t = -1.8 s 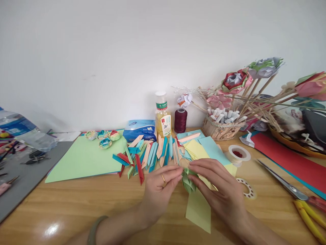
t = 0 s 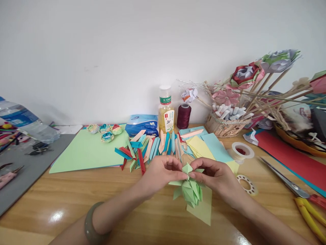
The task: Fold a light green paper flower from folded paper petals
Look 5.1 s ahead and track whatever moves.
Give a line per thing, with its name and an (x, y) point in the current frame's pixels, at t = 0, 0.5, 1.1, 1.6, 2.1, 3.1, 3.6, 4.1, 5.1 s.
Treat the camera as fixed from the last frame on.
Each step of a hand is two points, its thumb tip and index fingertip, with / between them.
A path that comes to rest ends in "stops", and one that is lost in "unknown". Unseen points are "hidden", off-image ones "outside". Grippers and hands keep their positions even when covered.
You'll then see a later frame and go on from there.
light green paper flower: (191, 189) (188, 185) (188, 187) (190, 184) (185, 166) (184, 163) (185, 165) (186, 175) (191, 181)
left hand: (190, 177)/(183, 172) (187, 173)/(180, 170) (185, 174)/(181, 173) (181, 178)/(181, 172) (179, 166)/(179, 167) (177, 160)/(172, 164) (177, 160)/(176, 161) (183, 167)/(183, 168) (187, 173)/(188, 176)
right hand: (187, 173)/(190, 173) (187, 170)/(188, 170) (190, 172)/(190, 177) (194, 175)/(191, 180) (193, 171)/(192, 170) (192, 164)/(198, 174) (194, 164)/(196, 169) (188, 176)/(186, 177) (186, 176)/(186, 177)

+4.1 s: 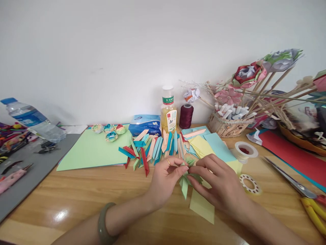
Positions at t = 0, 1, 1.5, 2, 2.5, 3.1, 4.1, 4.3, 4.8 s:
light green paper flower: (189, 173) (195, 179) (192, 172) (194, 178) (194, 175) (193, 172) (191, 187) (194, 189) (193, 186)
left hand: (186, 166)/(187, 167) (190, 171)/(191, 174) (182, 159)/(181, 163) (187, 166)/(189, 158) (185, 168)/(189, 167) (186, 170)/(193, 168) (195, 182)/(189, 176) (199, 180)/(188, 175) (197, 174)/(189, 172)
right hand: (191, 174)/(190, 176) (190, 174)/(189, 175) (202, 158)/(197, 161) (194, 166)/(188, 159) (195, 171)/(191, 168) (199, 171)/(194, 170) (195, 175)/(202, 178) (193, 171)/(200, 173) (192, 172)/(197, 171)

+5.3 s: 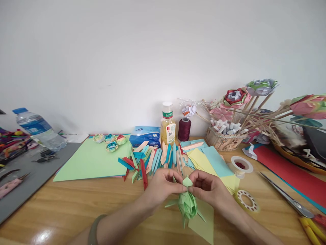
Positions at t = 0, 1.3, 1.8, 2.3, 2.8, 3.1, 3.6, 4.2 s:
light green paper flower: (187, 201) (186, 171) (187, 172) (187, 177) (190, 191) (189, 189) stops
left hand: (192, 189)/(184, 184) (181, 180)/(178, 183) (176, 177)/(174, 180) (176, 174)/(172, 178) (179, 179)/(180, 183) (181, 180)/(184, 177) (184, 182)/(190, 175) (182, 181)/(189, 175)
right hand: (184, 188)/(190, 186) (189, 180)/(193, 191) (191, 180)/(198, 190) (204, 170)/(202, 172) (191, 179)/(188, 181) (190, 180)/(188, 179) (190, 181)/(187, 176) (189, 179)/(193, 181)

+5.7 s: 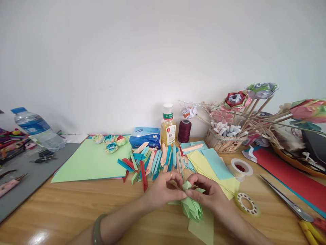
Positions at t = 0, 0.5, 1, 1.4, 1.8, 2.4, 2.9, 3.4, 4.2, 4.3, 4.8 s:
light green paper flower: (191, 203) (187, 202) (186, 203) (186, 206) (185, 207) (183, 203) (183, 203) (187, 198) (183, 176) stops
left hand: (188, 196)/(181, 187) (189, 191)/(182, 186) (186, 192)/(181, 186) (187, 196)/(183, 189) (188, 195)/(183, 189) (187, 194)/(182, 186) (180, 191)/(179, 188) (185, 182)/(181, 180) (179, 176)/(175, 179) (179, 175)/(174, 177) (176, 172)/(172, 174)
right hand: (185, 189)/(190, 190) (184, 187)/(186, 188) (183, 189)/(188, 191) (184, 192)/(186, 193) (183, 192)/(185, 193) (181, 190)/(187, 191) (185, 190)/(186, 193) (193, 187)/(188, 191) (188, 178)/(192, 187) stops

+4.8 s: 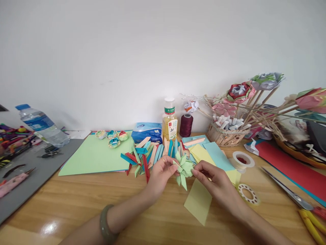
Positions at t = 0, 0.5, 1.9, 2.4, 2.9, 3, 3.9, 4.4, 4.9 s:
light green paper flower: (184, 168) (184, 178) (192, 190) (192, 191) (191, 191) (191, 191) (188, 191) (187, 188) (187, 188)
left hand: (179, 164)/(175, 166) (178, 161)/(173, 164) (188, 180)/(185, 175) (191, 182)/(183, 176) (190, 181)/(189, 181) (190, 182)/(189, 182) (189, 188)/(185, 183) (186, 181)/(183, 177) (187, 181)/(184, 177)
right hand: (192, 168)/(197, 178) (206, 160)/(207, 168) (189, 175)/(193, 179) (193, 179)/(195, 184) (195, 181)/(195, 187) (195, 181)/(195, 187) (190, 179)/(191, 186) (186, 178)/(189, 178) (187, 177)/(190, 181)

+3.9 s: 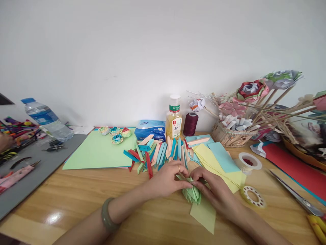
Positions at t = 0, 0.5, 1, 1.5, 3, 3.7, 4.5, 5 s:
light green paper flower: (192, 191) (191, 188) (191, 188) (191, 189) (192, 194) (192, 167) (191, 166) (192, 174)
left hand: (193, 188)/(189, 182) (191, 180)/(187, 177) (191, 180)/(188, 176) (189, 180)/(186, 178) (186, 184)/(185, 182) (185, 174)/(188, 178) (180, 167)/(179, 169) (185, 165)/(182, 166)
right hand: (194, 179)/(195, 186) (191, 177)/(193, 178) (191, 177)/(194, 181) (192, 179)/(194, 182) (195, 183)/(194, 190) (193, 177)/(198, 185) (198, 171)/(201, 181) (213, 161)/(209, 163)

